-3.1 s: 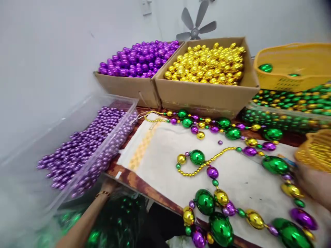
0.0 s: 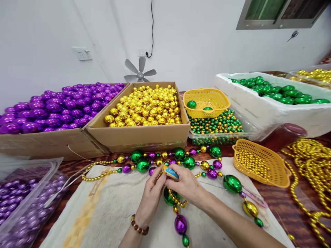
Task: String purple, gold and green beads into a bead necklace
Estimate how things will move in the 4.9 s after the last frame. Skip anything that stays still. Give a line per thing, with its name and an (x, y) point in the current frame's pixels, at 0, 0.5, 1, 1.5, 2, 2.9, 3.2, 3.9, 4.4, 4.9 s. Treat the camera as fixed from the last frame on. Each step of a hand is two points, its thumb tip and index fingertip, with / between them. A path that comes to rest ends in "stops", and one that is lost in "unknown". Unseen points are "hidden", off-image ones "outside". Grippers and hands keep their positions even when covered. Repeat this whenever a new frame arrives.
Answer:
purple, gold and green bead necklace: (177, 205) (169, 193) (162, 190) (159, 192) (160, 193) (164, 191) (164, 191) (165, 191) (167, 192) (184, 204)
blue lighter: (171, 172) (179, 151) (171, 152) (167, 153) hidden hidden hidden hidden (180, 149) (233, 169)
left hand: (165, 174)/(166, 165) (163, 158)/(168, 157) (157, 154)/(161, 155) (157, 155)/(162, 155) (156, 155)/(162, 155) (158, 163)/(158, 153) (160, 163)/(159, 154) (162, 163)/(159, 153) (154, 161)/(153, 153) (146, 155)/(149, 152)
right hand: (167, 180)/(170, 179) (176, 157)/(176, 157) (169, 142)/(170, 157) (166, 145)/(171, 155) (166, 146)/(173, 155) (166, 144)/(170, 158) (165, 144)/(170, 156) (168, 145)/(172, 156) (180, 149)/(181, 154) (233, 171)/(233, 169)

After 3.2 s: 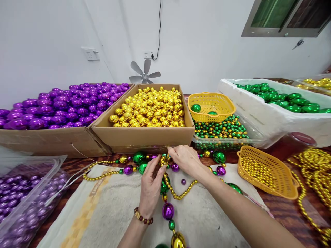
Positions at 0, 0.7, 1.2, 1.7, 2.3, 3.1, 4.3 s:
purple, gold and green bead necklace: (167, 196) (167, 195) (169, 196) (188, 211) (183, 235) hidden hidden
blue lighter: hidden hidden (184, 153) (237, 177) (240, 184) (240, 184) hidden
left hand: (164, 167)/(163, 156) (166, 167)/(163, 156) (158, 164)/(156, 156) (151, 158)/(153, 154) (154, 163)/(158, 153) unknown
right hand: (170, 147)/(173, 159) (172, 148)/(175, 160) (184, 153)/(185, 157) (238, 179)/(237, 176) (212, 199)/(204, 195) unknown

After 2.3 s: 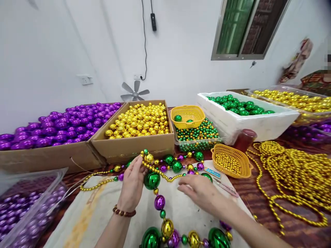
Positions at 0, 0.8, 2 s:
left hand: (142, 158)/(146, 153) (172, 202)/(180, 168) outside/(198, 234)

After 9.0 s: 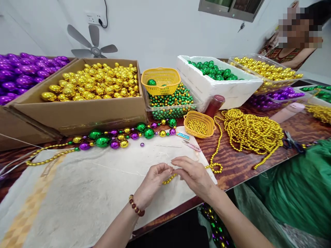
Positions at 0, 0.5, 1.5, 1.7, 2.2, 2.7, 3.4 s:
thin white thread: (129, 174) (134, 166) (133, 173) (137, 172) (136, 171) (141, 171) (136, 171)
right hand: (177, 170)/(171, 168) (184, 172)/(176, 173) (178, 168)/(174, 162) (178, 165)/(176, 169) (180, 163)/(177, 165) (178, 168)/(175, 171) (181, 164)/(181, 168)

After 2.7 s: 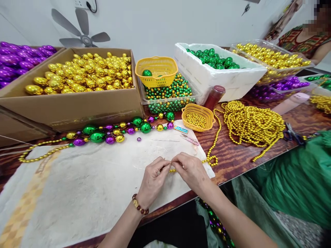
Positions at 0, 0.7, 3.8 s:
long strand of small gold beads: (210, 159) (210, 160) (146, 221)
left hand: (171, 165)/(175, 169) (171, 161)/(173, 167) outside
right hand: (174, 162)/(171, 165) (177, 158)/(177, 162) (168, 210)/(164, 210)

